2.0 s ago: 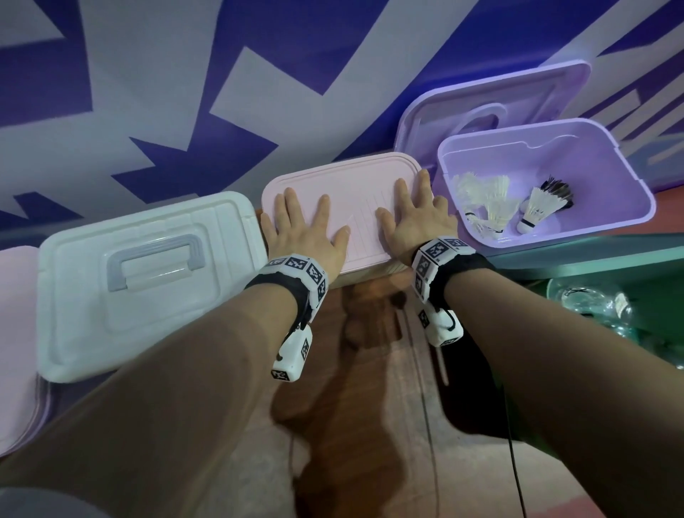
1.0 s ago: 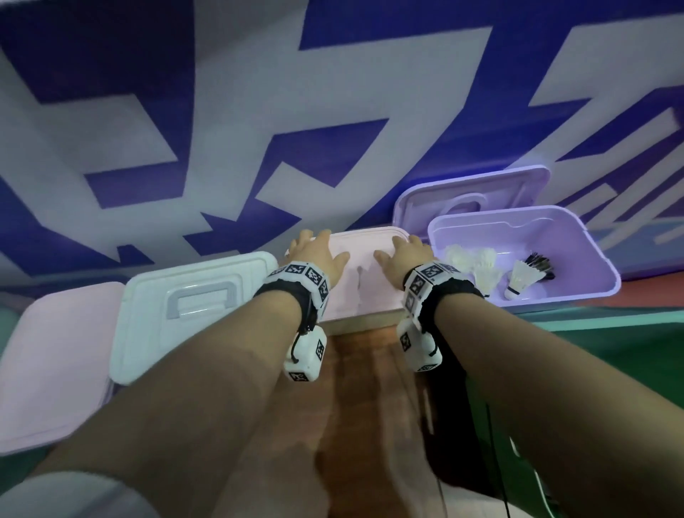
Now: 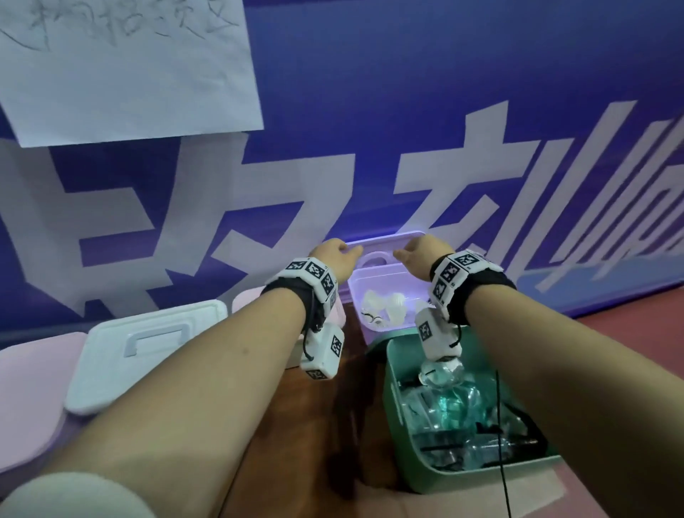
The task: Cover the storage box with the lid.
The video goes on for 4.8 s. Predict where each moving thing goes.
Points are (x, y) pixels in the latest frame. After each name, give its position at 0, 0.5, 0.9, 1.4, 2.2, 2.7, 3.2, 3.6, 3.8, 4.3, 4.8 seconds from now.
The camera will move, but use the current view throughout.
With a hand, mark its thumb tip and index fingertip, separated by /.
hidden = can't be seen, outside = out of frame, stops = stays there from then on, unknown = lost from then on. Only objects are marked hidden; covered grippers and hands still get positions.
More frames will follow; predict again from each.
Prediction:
green rectangular lid: (404, 333) (404, 333) (396, 340) (396, 323) (420, 336) (425, 355) (421, 357) (418, 361) stops
left hand: (360, 246)/(346, 249) (418, 304)/(397, 321) (403, 321)/(374, 335) (408, 311)/(378, 329) (435, 396)/(405, 377) (445, 451)/(408, 428) (453, 422)/(413, 422) (453, 400)/(405, 394) (455, 402)/(407, 395) (459, 402)/(411, 396) (461, 405)/(414, 397)
right hand: (398, 249)/(410, 259) (486, 296)/(498, 303) (486, 307)/(497, 316) (500, 297)/(510, 311) (576, 378)/(567, 368) (573, 417)/(575, 393) (582, 412)/(579, 385) (558, 385)/(566, 371) (558, 382)/(567, 370) (565, 386)/(572, 372) (570, 392)/(578, 378)

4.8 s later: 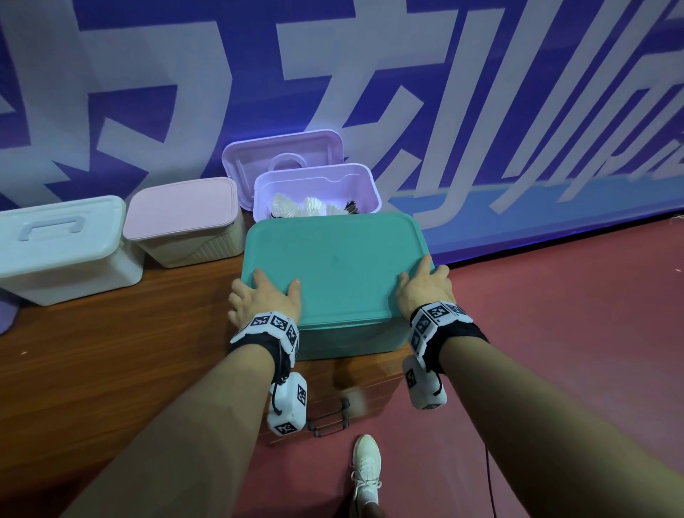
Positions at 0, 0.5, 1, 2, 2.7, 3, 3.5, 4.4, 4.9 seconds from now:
left hand: (294, 279)/(256, 273) (292, 277)/(254, 264) (292, 274)/(259, 258) (289, 268)/(251, 258) (290, 268)/(254, 254) (290, 268)/(254, 255) (289, 257)/(253, 234) (306, 235)/(259, 213) (294, 225)/(261, 223)
right hand: (406, 273)/(425, 263) (397, 274)/(410, 262) (384, 270)/(402, 252) (380, 265)/(397, 250) (381, 267)/(399, 249) (381, 267)/(399, 250) (381, 250)/(401, 230) (373, 238)/(396, 213) (385, 221)/(394, 212)

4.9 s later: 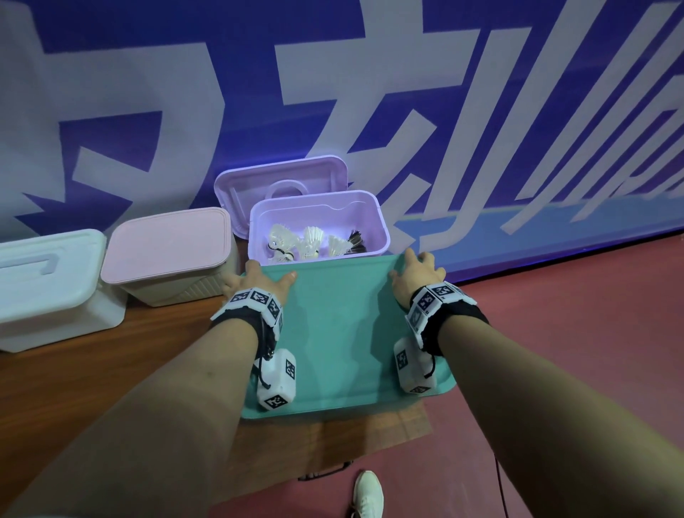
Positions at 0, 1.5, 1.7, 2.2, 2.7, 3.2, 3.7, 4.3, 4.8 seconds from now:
left hand: (294, 273)/(255, 268) (311, 271)/(294, 267) (311, 269)/(291, 265) (310, 270)/(288, 274) (311, 271)/(283, 273) (289, 237)/(260, 237) (252, 187)/(225, 176) (250, 177)/(229, 177) (248, 170)/(242, 180)
right hand: (396, 270)/(406, 257) (368, 260)/(392, 256) (367, 257)/(394, 253) (367, 258)/(389, 256) (369, 259)/(389, 257) (353, 237)/(370, 240) (320, 179)/(335, 164) (309, 173)/(329, 157) (311, 158)/(333, 163)

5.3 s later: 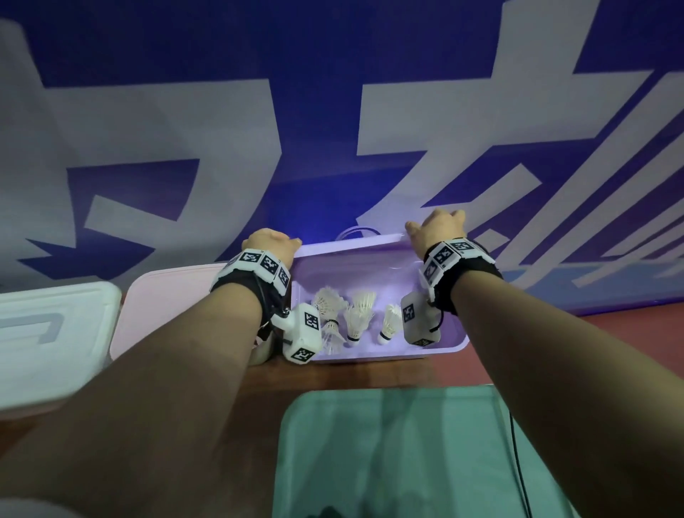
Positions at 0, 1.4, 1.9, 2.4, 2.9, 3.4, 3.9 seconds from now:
purple lid with handle: (355, 247) hidden (375, 302) (358, 292) stops

